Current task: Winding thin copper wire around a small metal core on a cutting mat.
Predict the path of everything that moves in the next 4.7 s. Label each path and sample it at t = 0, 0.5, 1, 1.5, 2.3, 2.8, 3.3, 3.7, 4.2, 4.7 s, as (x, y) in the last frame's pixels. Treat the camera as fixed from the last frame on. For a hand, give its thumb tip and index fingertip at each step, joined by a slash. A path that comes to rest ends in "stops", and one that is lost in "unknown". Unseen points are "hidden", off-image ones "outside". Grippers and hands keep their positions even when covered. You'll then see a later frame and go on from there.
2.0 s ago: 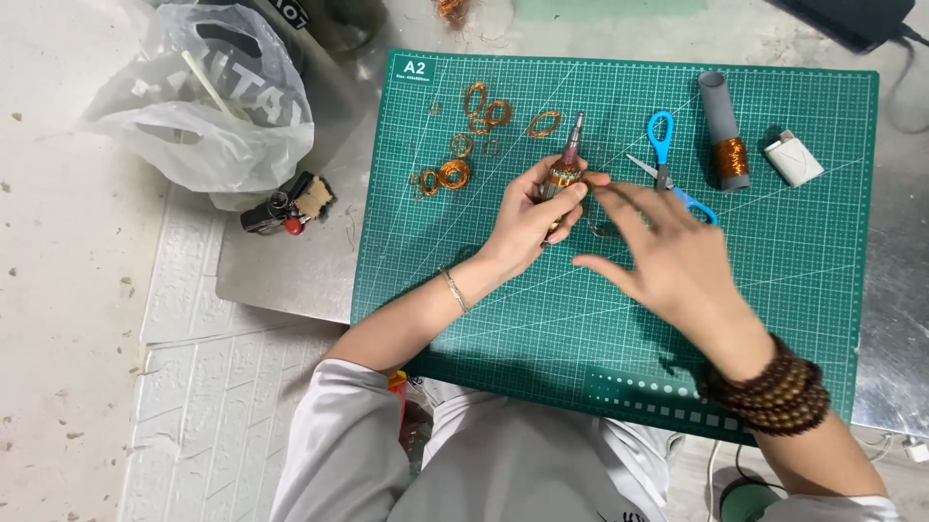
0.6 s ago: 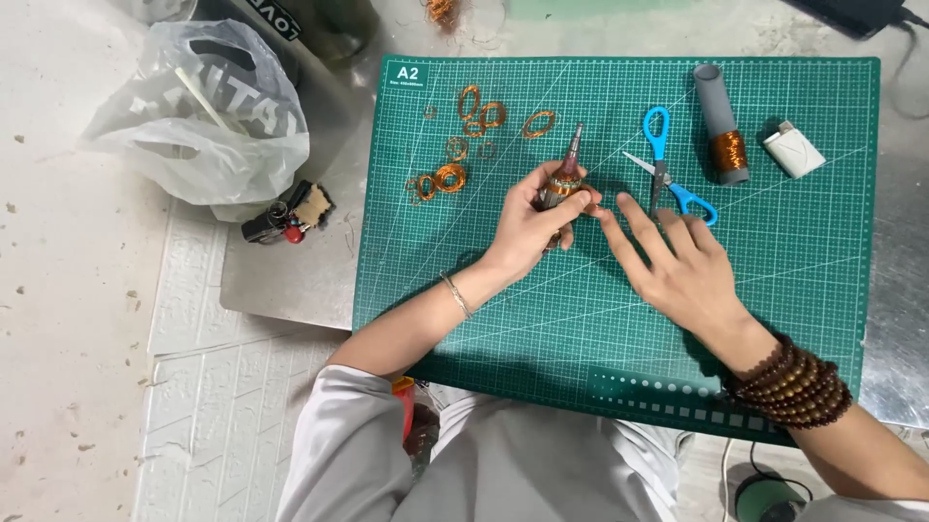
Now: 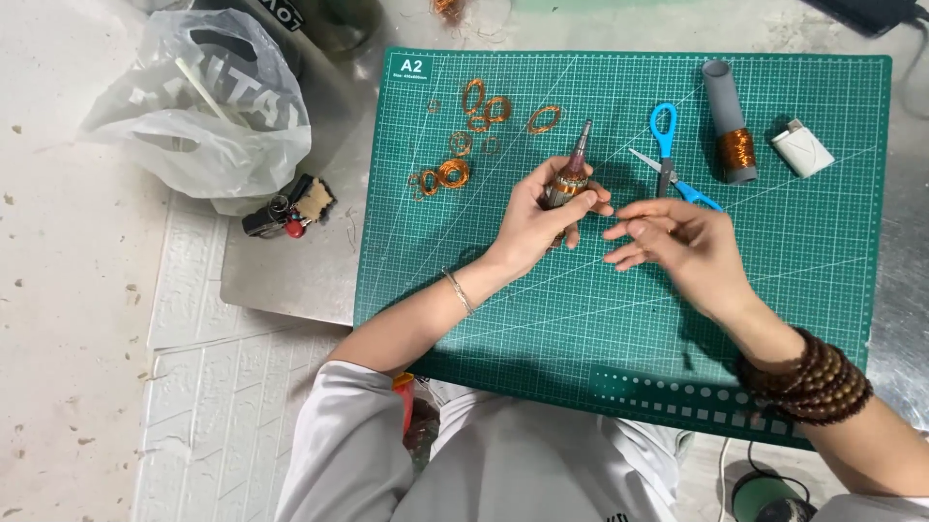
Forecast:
thin copper wire strand: (618, 215) (634, 237) (618, 222) (626, 214) (629, 218) (652, 212) (653, 201) (644, 200) stops
left hand: (593, 201)/(594, 174) (590, 192)/(586, 172) (591, 199)/(589, 177) (590, 199)/(587, 176) (588, 191)/(582, 170) (587, 191)/(580, 174) (584, 184)/(578, 170) (589, 190)/(583, 172) (591, 193)/(590, 176) (593, 197)/(594, 181)
right hand: (630, 229)/(617, 219) (607, 270)/(654, 188) (631, 223)/(636, 224) (655, 203)/(618, 217) (629, 228)/(630, 221) (659, 203)/(656, 208) (665, 224)/(696, 168) (680, 196)/(643, 188) (641, 218)/(660, 200) (662, 202)/(651, 218)

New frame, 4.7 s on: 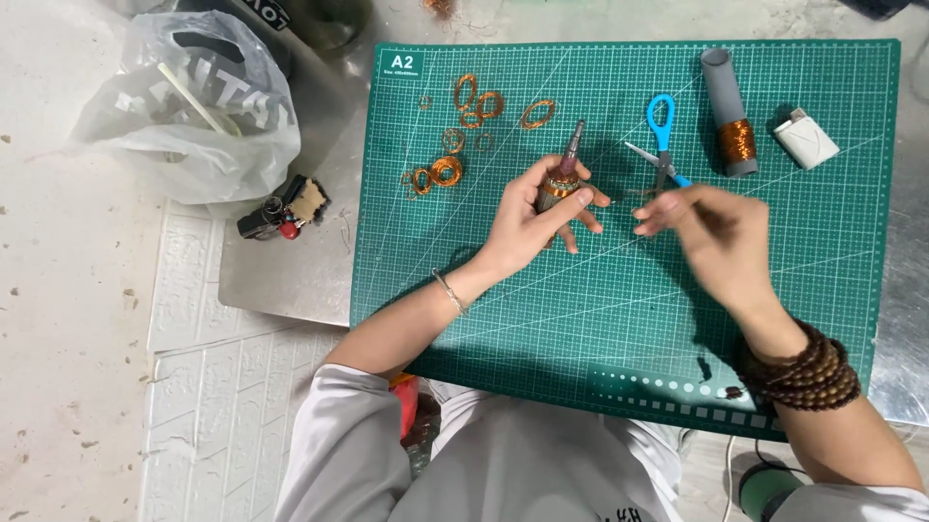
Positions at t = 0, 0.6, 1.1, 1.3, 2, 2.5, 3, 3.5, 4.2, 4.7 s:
copper-wound metal core with shaft: (562, 183) (573, 193) (582, 198) (586, 198) (595, 197) (599, 194) (609, 211) (606, 210) (593, 197) (595, 187)
thin copper wire strand: (636, 202) (623, 207) (613, 212) (616, 216) (627, 218) (617, 213) (624, 229) (636, 223) (649, 208) (617, 197)
left hand: (587, 196)/(589, 179) (597, 209)/(599, 187) (602, 217)/(607, 192) (606, 222)/(614, 199) (585, 202)/(618, 167) (599, 215)/(614, 169) (609, 232)/(620, 184) (602, 229)/(616, 186) (591, 216)/(609, 169) (588, 206)/(606, 162)
right hand: (659, 200)/(648, 216) (637, 234)/(650, 195) (612, 220)/(605, 222) (613, 222)/(609, 228) (636, 217)/(627, 221) (622, 217)/(616, 212) (632, 231)/(621, 237) (646, 222)/(641, 232) (682, 196)/(681, 201) (615, 225)/(615, 194)

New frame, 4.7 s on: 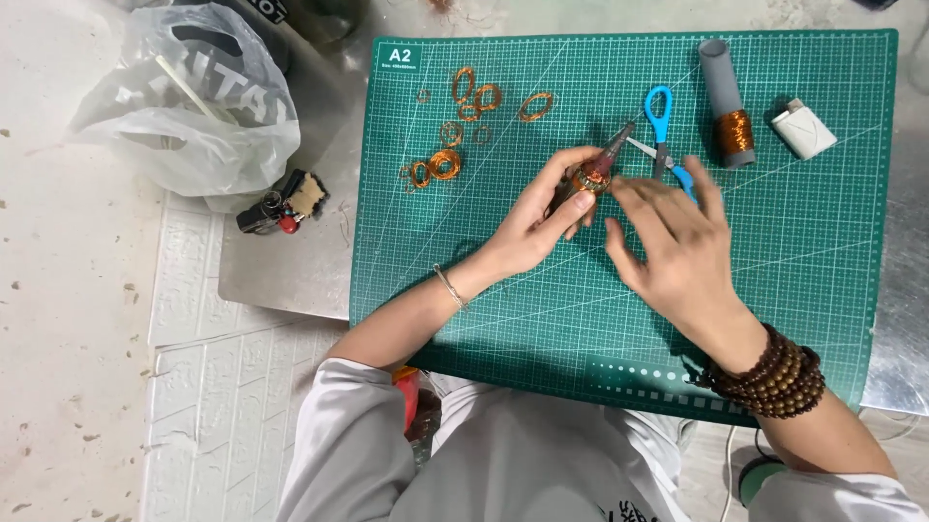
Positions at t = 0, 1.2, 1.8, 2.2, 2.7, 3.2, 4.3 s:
left hand: (584, 198)/(602, 154) (584, 188)/(612, 163) (584, 186)/(612, 162) (603, 210)/(612, 167) (599, 200)/(612, 163) (593, 193)/(601, 169) (600, 204)/(610, 179)
right hand: (612, 216)/(611, 185) (620, 199)/(617, 203) (620, 196)/(617, 203) (622, 199)/(620, 203) (621, 196)/(616, 201) (618, 197)/(615, 204) (618, 206)/(615, 211)

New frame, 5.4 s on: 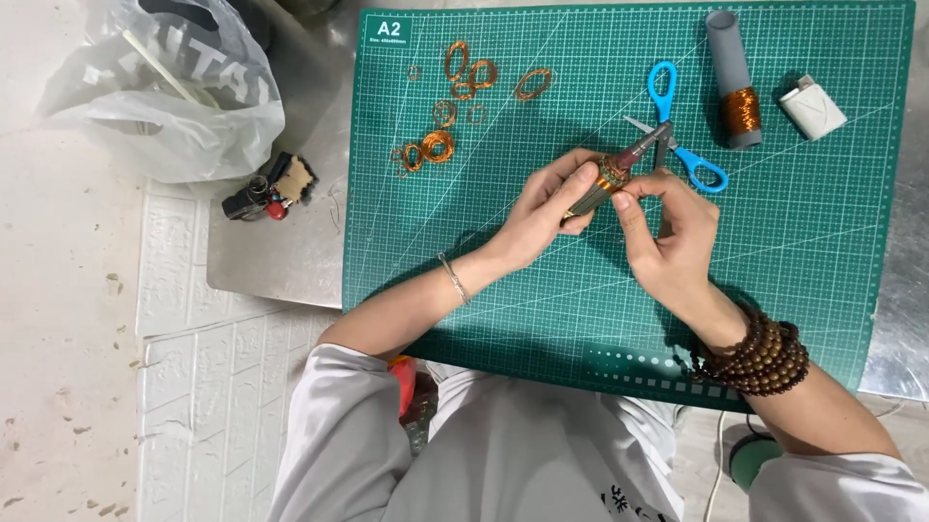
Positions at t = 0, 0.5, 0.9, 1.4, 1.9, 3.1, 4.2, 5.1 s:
copper-wound metal core with shaft: (610, 175) (609, 175) (612, 167) (613, 167) (602, 162) (586, 153) (589, 148) (581, 149)
thin copper wire strand: (620, 191) (621, 189) (622, 185) (618, 187) (618, 213) (638, 193) (721, 211) (721, 211)
left hand: (588, 171)/(620, 172) (591, 166)/(618, 161) (603, 187)/(626, 164) (604, 187)/(625, 170) (596, 175)/(620, 177) (578, 163)/(608, 161) stops

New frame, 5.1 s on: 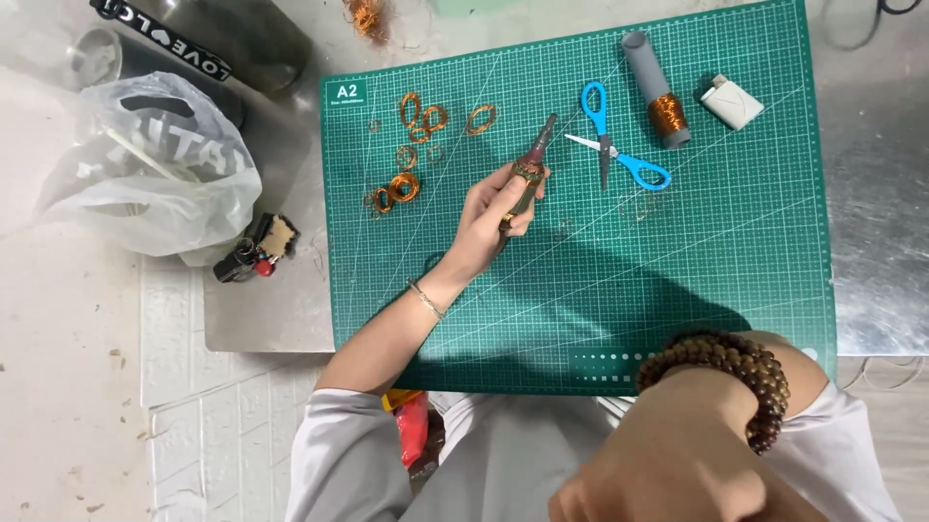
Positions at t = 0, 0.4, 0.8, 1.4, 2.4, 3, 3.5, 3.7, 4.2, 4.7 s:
thin copper wire strand: (639, 207) (587, 194) (543, 183) (545, 183) (653, 210) stops
left hand: (521, 180)/(549, 174) (516, 180)/(536, 170) (525, 180)/(537, 165) (530, 179)/(544, 166) (530, 180)/(549, 157) (530, 186)/(550, 159) (535, 186)/(554, 163) (534, 185)/(555, 163) (530, 180)/(548, 150) (535, 185)/(552, 157)
right hand: (136, 374)/(88, 422) (556, 188)/(551, 178) (543, 188)/(542, 172) (543, 188)/(542, 166) (548, 179)/(546, 195) (557, 181)/(552, 195) (552, 185)/(551, 199) stops

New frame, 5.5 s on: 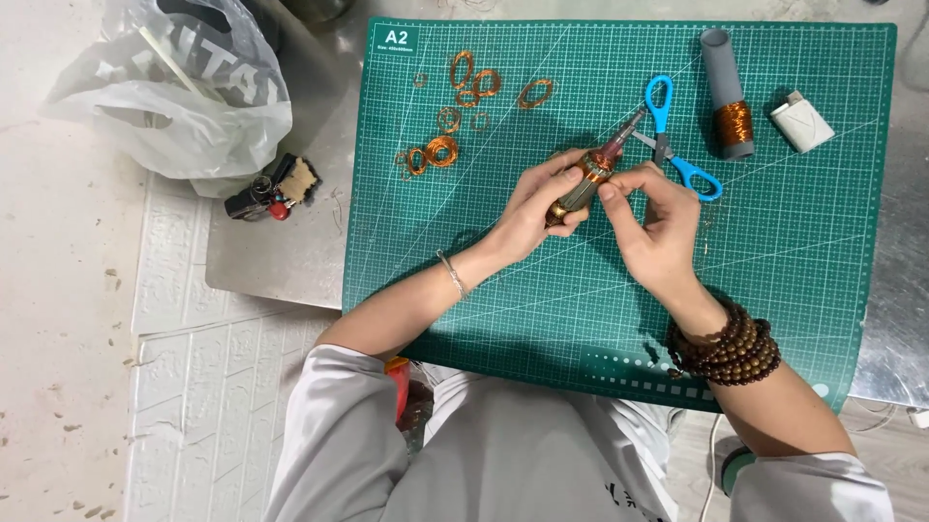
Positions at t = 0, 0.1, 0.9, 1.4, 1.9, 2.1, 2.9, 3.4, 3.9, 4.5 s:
left hand: (582, 172)/(612, 155) (582, 176)/(611, 156) (593, 182)/(608, 146) (584, 176)/(588, 154) (584, 175)/(587, 166) (584, 176)/(586, 168) (583, 177)/(582, 166) (584, 174)/(601, 146) (583, 172)/(605, 147) (585, 168)/(611, 143)

